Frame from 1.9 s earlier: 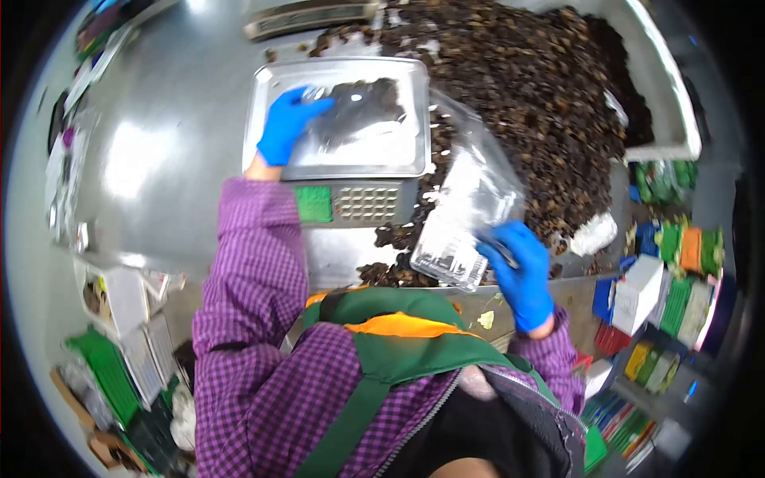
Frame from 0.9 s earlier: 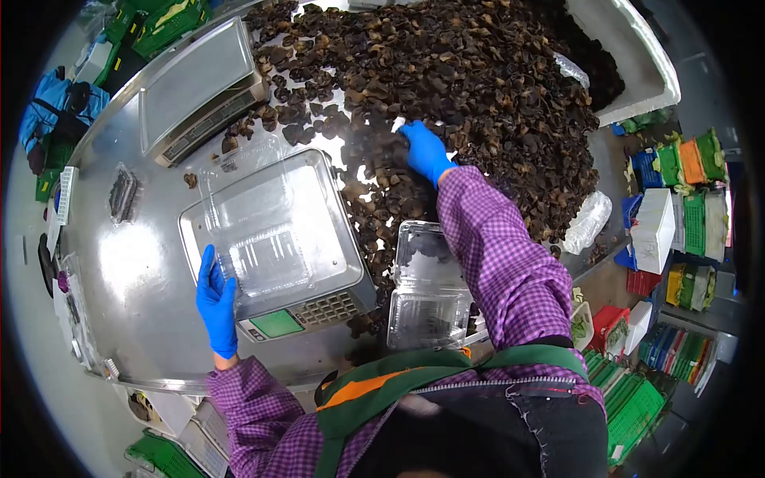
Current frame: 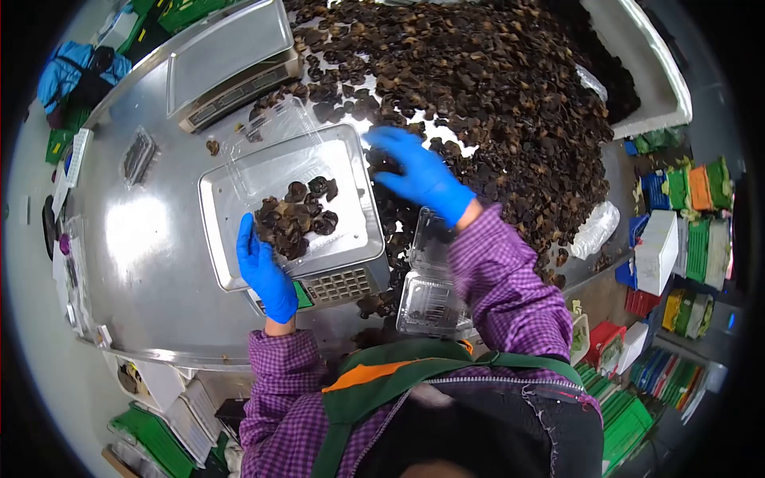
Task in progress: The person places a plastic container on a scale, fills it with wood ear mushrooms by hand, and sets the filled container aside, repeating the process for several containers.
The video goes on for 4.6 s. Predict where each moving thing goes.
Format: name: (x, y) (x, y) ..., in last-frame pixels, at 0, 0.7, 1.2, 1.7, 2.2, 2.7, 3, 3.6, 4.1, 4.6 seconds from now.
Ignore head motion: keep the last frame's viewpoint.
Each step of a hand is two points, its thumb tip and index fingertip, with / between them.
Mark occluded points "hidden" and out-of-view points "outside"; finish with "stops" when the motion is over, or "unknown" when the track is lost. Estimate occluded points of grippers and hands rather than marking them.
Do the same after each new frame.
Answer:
clear plastic clamshell container: (289, 203) (297, 196) (299, 194) (299, 194) (299, 194) (299, 194) (299, 194) (295, 205) (302, 210) (300, 214)
left hand: (269, 242)/(250, 217) (305, 246)/(254, 214) (252, 248)/(220, 229) (206, 209)/(198, 187) (221, 188)/(216, 174) (199, 228)/(193, 212) (198, 230)/(193, 212) (227, 204)/(214, 179) (279, 264)/(261, 230) (230, 241)/(227, 217)
right hand: (382, 182)/(362, 139) (303, 212)/(297, 163) (379, 150)/(365, 136) (447, 184)/(441, 173) (377, 202)/(391, 148) (341, 187)/(335, 178) (389, 176)/(384, 166) (391, 187)/(384, 184) (359, 214)/(355, 205) (435, 341)/(435, 335)

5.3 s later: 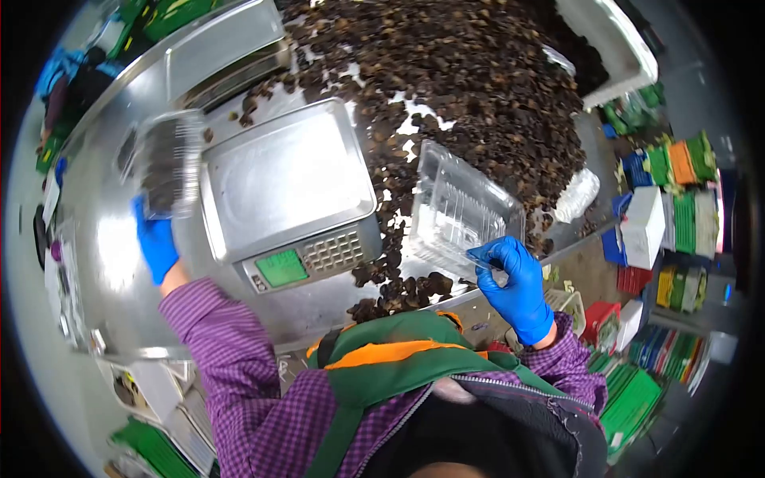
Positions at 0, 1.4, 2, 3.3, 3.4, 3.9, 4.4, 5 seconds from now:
clear plastic clamshell container: (170, 164) (115, 206) stops
clear plastic clamshell container: (464, 217) (291, 167) (285, 166) (280, 167) (280, 167) (280, 167) (280, 167) (282, 160)
handful of wood ear mushrooms: hidden (441, 107) (272, 184) (288, 178) stops
left hand: (154, 201)/(147, 188) (268, 202)/(247, 169) (270, 213)/(257, 183) (273, 178)/(259, 153) (275, 180)/(259, 152) (220, 209)/(214, 191) (281, 204)/(257, 175) (220, 150)/(222, 135)
right hand: (481, 268)/(480, 258) (434, 107)/(430, 97) (300, 197)/(266, 168) (286, 134)/(281, 129) (290, 130)/(285, 124) (358, 106)/(347, 102) (456, 121)/(448, 114) (363, 156)/(356, 165)

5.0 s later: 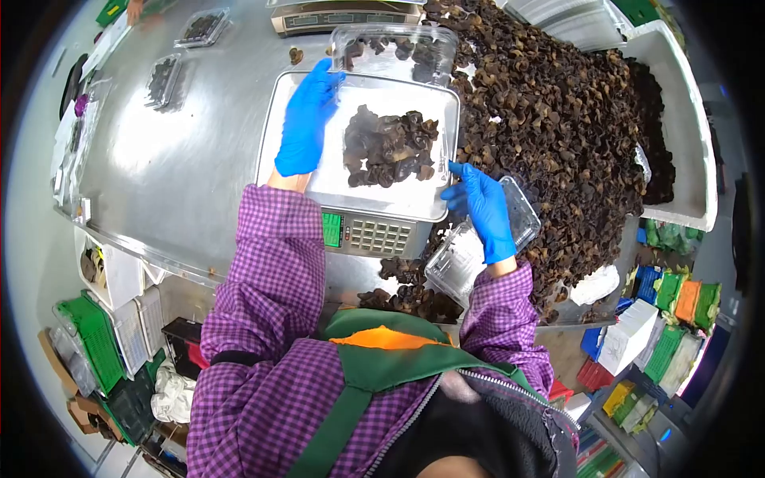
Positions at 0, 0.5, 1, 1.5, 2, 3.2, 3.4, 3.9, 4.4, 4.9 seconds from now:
clear plastic clamshell container: (390, 129) (390, 146) (392, 149) (392, 139) (285, 47) (180, 64) stops
clear plastic clamshell container: (476, 245) (476, 245) (481, 246) (489, 238) (487, 161) (343, 102) (364, 142) (369, 138) (387, 134) (376, 135)
handful of wood ear mushrooms: (390, 146) (390, 146) (390, 146) (391, 140) (272, 45) hidden hidden hidden hidden hidden
handful of wood ear mushrooms: hidden hidden hidden hidden hidden hidden hidden (530, 161) (481, 136) (380, 150)
left hand: (325, 83)/(330, 67) (344, 183)/(330, 136) (320, 162)/(317, 134) (361, 112)/(338, 92) (226, 76)/(242, 64) (289, 149)/(287, 132) (312, 164)/(309, 150) (321, 164)/(311, 152) (350, 166)/(339, 148) (332, 175)/(324, 150)
right hand: (465, 167)/(449, 169) (443, 177)/(442, 169) (436, 314)/(437, 301) (456, 293)/(458, 282) (448, 247)/(457, 245) (528, 281)/(531, 262) (597, 212)/(622, 211) (537, 156)/(546, 139) (480, 156)/(477, 126) (489, 144)/(512, 105)

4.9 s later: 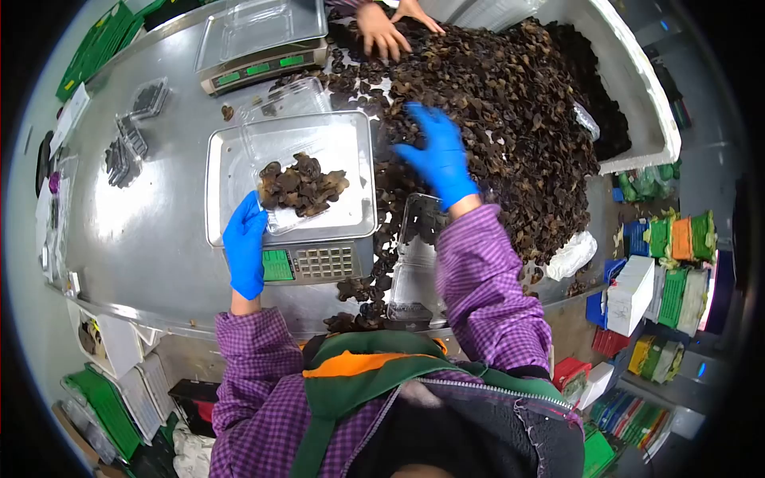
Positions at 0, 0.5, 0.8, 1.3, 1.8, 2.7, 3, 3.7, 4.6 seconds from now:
clear plastic clamshell container: (296, 170) (295, 167) (295, 167) (295, 167) (295, 167) (295, 167) (295, 167) (290, 180) (304, 187)
left hand: (263, 215)/(253, 195) (266, 213)/(246, 187) (293, 213)/(263, 175) (236, 215)/(224, 195) (239, 211)/(223, 186) (312, 203)/(298, 156) (197, 190)/(193, 170) (234, 154)/(233, 132) (278, 234)/(251, 194)
right hand: (400, 150)/(412, 105) (440, 160)/(440, 152) (327, 173)/(323, 151) (428, 170)/(430, 141) (467, 183)/(474, 170) (328, 192)/(317, 170) (287, 147)/(281, 137) (424, 149)/(422, 133) (358, 181)/(359, 193)

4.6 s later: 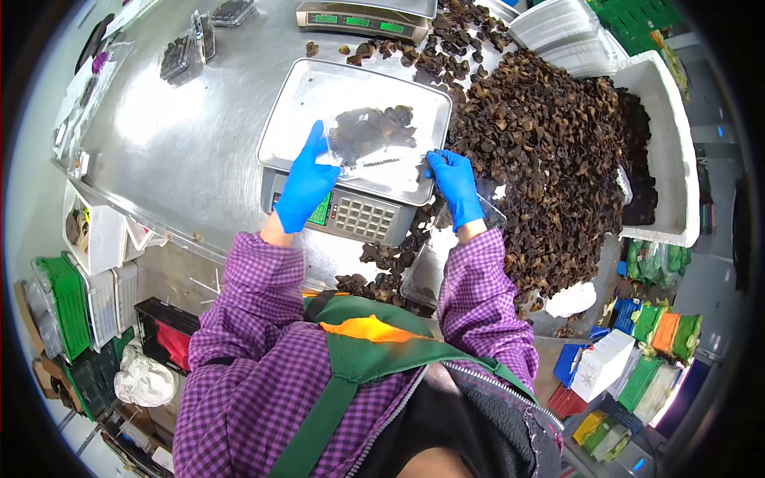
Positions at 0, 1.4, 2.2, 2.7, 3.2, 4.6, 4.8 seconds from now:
clear plastic clamshell container: (374, 140) (319, 98) (191, 84) stops
clear plastic clamshell container: (440, 257) (443, 153) (381, 125) (385, 134) (382, 129) stops
handful of wood ear mushrooms: (373, 134) (331, 99) hidden hidden hidden hidden hidden
handful of wood ear mushrooms: hidden hidden (486, 193) (477, 171) (386, 140) stops
left hand: (339, 172)/(325, 125) (281, 104)/(290, 89) (349, 114)/(347, 87) (350, 143)/(343, 103) (344, 140)/(338, 111) (306, 257)/(292, 237) (298, 248)/(288, 229)
right hand: (427, 154)/(423, 165) (429, 209)/(431, 188) (471, 198)/(497, 187) (482, 174)/(497, 159) (489, 155)/(496, 139) (582, 305)/(581, 302) (573, 330)/(575, 328)

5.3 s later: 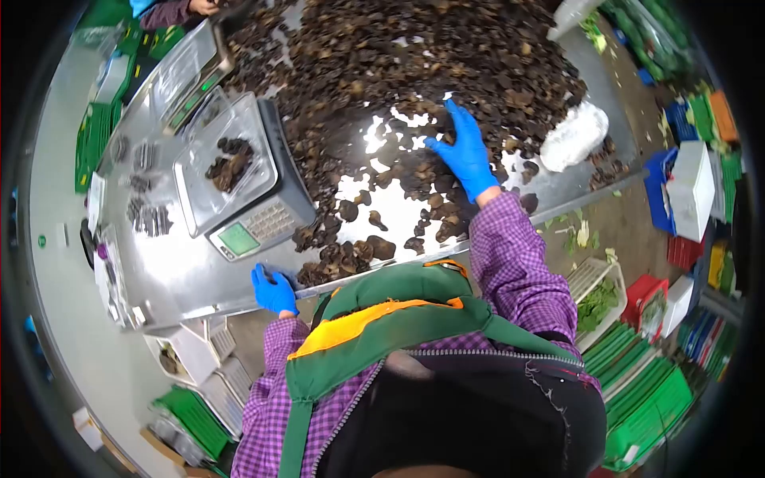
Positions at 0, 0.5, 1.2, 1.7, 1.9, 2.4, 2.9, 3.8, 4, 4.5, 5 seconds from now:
clear plastic clamshell container: (227, 158) (227, 158) (227, 158) (227, 158) (227, 158) (227, 158) (227, 158) (227, 158) (227, 158) (217, 158) (206, 164)
left hand: (274, 274)/(259, 265) (274, 274)/(258, 264) (279, 275)/(261, 263) (278, 276)/(263, 263) (278, 276)/(265, 263) (214, 258)/(208, 249) (183, 177)/(177, 168) (157, 196)/(158, 187) (165, 184)/(166, 176) (164, 158)/(173, 147) (152, 177)/(163, 160)
right hand: (431, 142)/(449, 105) (342, 130)/(343, 99) (254, 142)/(249, 140) (209, 144)/(208, 128) (300, 133)/(293, 108) (339, 148)/(342, 141) (298, 142)/(301, 138) (326, 159)/(323, 147) (345, 181)/(347, 175) (313, 164)/(311, 154) (338, 133)/(344, 124)

